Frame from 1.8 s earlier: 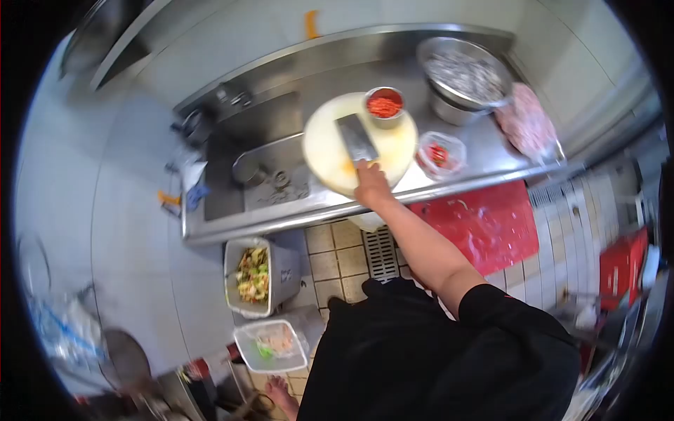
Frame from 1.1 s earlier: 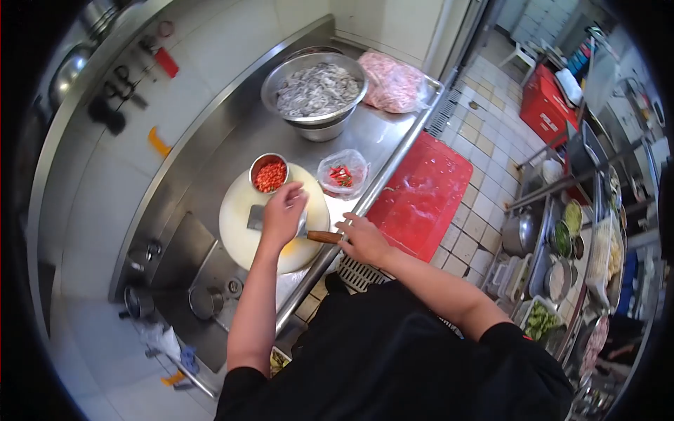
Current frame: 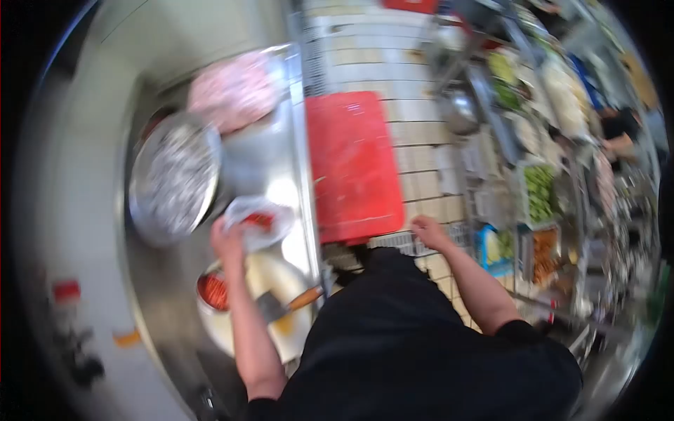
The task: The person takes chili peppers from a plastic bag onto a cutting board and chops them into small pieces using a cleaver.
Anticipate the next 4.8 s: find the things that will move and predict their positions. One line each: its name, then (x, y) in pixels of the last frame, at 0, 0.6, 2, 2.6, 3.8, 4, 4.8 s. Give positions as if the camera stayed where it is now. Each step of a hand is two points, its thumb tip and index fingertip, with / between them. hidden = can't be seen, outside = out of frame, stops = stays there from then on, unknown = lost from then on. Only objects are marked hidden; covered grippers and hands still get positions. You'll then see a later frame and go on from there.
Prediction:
clear plastic bag of chilies: (258, 222) (265, 227) (285, 228) (287, 229) (267, 231) (269, 227) (289, 230)
bunch of red chilies: (258, 221) (267, 231) hidden (282, 228) (229, 244) (225, 242) (207, 327)
left hand: (238, 224)/(230, 217) (245, 236)/(229, 229) (291, 231)/(282, 223) (292, 232)/(282, 225) (228, 234)/(228, 231) (220, 233)/(219, 229) (211, 328)/(196, 320)
right hand: (411, 226)/(412, 224) (417, 232)/(416, 230) (283, 222)/(288, 215) (284, 216)/(287, 215) (307, 207)/(304, 205) (307, 204)/(305, 203) (297, 227)/(298, 206)

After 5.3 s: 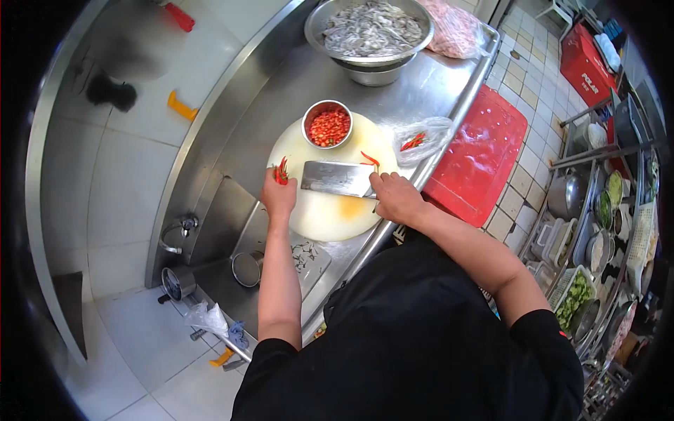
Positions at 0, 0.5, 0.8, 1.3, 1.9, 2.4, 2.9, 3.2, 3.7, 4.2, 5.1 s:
cleaver with wooden handle: (342, 179) (373, 197) (438, 188) (450, 189) (466, 192) (482, 196) (442, 203) (431, 189) (421, 188) (357, 173) (358, 176)
bunch of red chilies: (281, 172) (299, 160) (299, 169) stops
a few red chilies: (370, 159) (370, 159) (370, 159) (370, 159) (370, 159) (369, 151) (349, 199) (347, 187) (340, 205) (340, 208) (350, 209)
left hand: (289, 178)/(279, 172) (301, 166)/(282, 152) (373, 206)/(367, 204) (305, 309)/(308, 302) (314, 168)/(316, 165) (370, 159)/(365, 161) (349, 207)/(346, 202) (344, 193)/(344, 184) (340, 210)/(338, 200) (336, 214)/(333, 209) (345, 216)/(341, 210)
right hand: (385, 202)/(377, 183) (422, 231)/(420, 212) (459, 233)/(459, 220) (476, 228)/(476, 217) (486, 231)/(487, 221) (495, 235)/(497, 226) (470, 236)/(467, 226) (462, 224)/(456, 210) (454, 219)/(444, 209) (390, 197)/(377, 191) unknown

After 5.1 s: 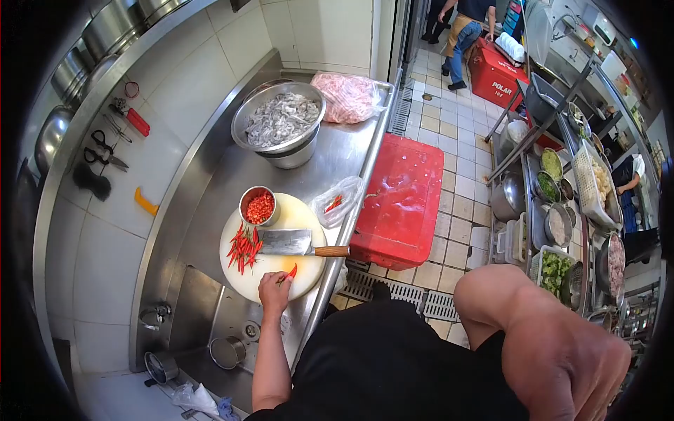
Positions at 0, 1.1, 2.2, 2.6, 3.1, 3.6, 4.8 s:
cleaver with wooden handle: (294, 244) (294, 244) (290, 243) (301, 248) (306, 246) (298, 261) (295, 259)

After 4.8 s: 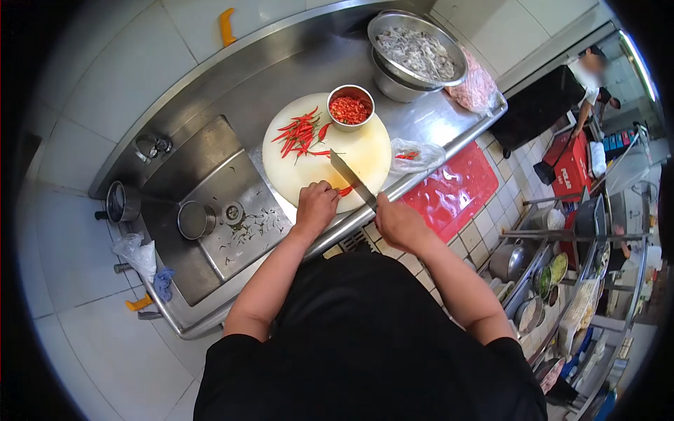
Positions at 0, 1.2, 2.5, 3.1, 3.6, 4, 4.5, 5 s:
cleaver with wooden handle: (354, 180) (353, 184) (349, 181) (350, 194) (346, 182) (344, 183) (357, 190) (359, 200)
left hand: (339, 197)/(337, 193) (338, 196)/(337, 191) (337, 194)/(336, 190) (337, 195)/(335, 192) (336, 194)/(334, 192) (335, 193)/(334, 192) (296, 197)/(297, 196) (304, 150)/(302, 146)
right hand: (384, 213)/(386, 208) (378, 216)/(380, 210) (375, 215)/(378, 210) (373, 229)/(378, 221) (371, 217)/(374, 213) (371, 217)/(373, 212) (377, 225)/(382, 218) (379, 231)/(384, 224)

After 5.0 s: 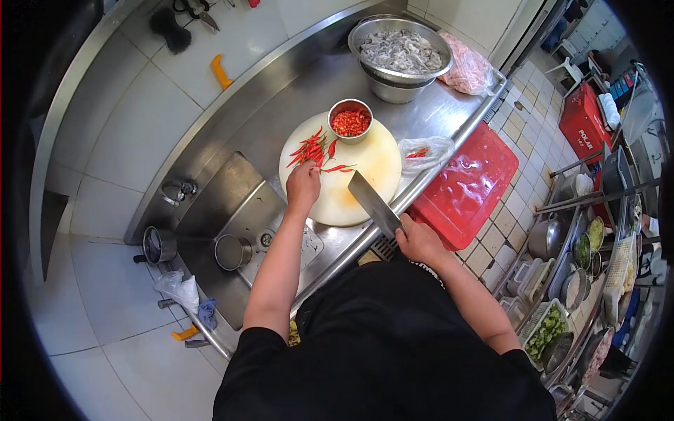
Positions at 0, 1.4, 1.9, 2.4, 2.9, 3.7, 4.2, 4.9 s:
cleaver with wooden handle: (376, 205) (388, 188) (391, 192) stops
single red chili: (335, 168) (335, 168) (334, 158) (362, 187) (373, 181) stops
left hand: (316, 169)/(314, 166) (343, 205)/(335, 202) (332, 165)/(333, 159) (352, 196)/(354, 188) (301, 179)/(296, 172) (332, 197)/(339, 189) (340, 190)/(336, 187) (349, 192)/(341, 188)
right hand: (400, 232)/(404, 225) (415, 210)/(417, 206) (415, 218)/(415, 211) (414, 219)/(413, 209) (413, 220)/(415, 212) stops

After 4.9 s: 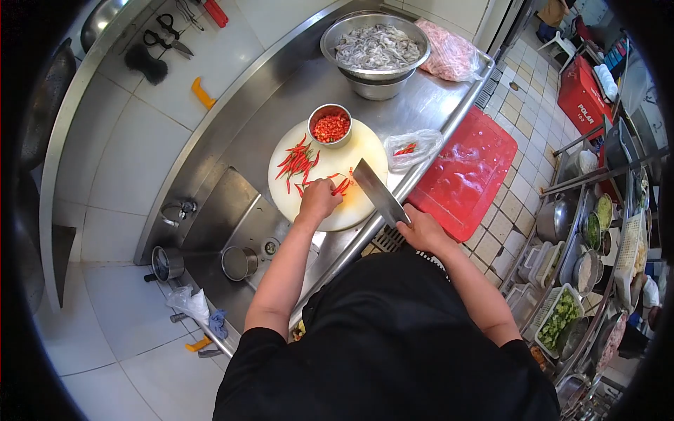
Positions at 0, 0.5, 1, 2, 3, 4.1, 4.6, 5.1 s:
cleaver with wooden handle: (380, 194) (381, 193) (380, 194) (357, 196) (351, 196) (351, 198) (343, 190) (347, 198)
single red chili: (339, 189) (332, 208) (338, 205) (344, 208) (336, 209) (337, 206) (337, 208) (332, 208)
single red chili: (344, 184) (344, 184) (338, 196) (334, 202) (318, 207) (323, 205) (323, 208) (317, 209)
left hand: (337, 197)/(330, 193) (323, 212)/(323, 203) (327, 208)/(332, 200) (339, 214)/(337, 207) (344, 212)/(341, 211) stops
right hand: (401, 224)/(404, 214) (401, 225)/(405, 214) (401, 225)/(405, 216) (388, 223)/(392, 215) (385, 221)/(386, 211) (382, 223)/(385, 215) (375, 211)/(377, 203) (377, 219)/(380, 210)

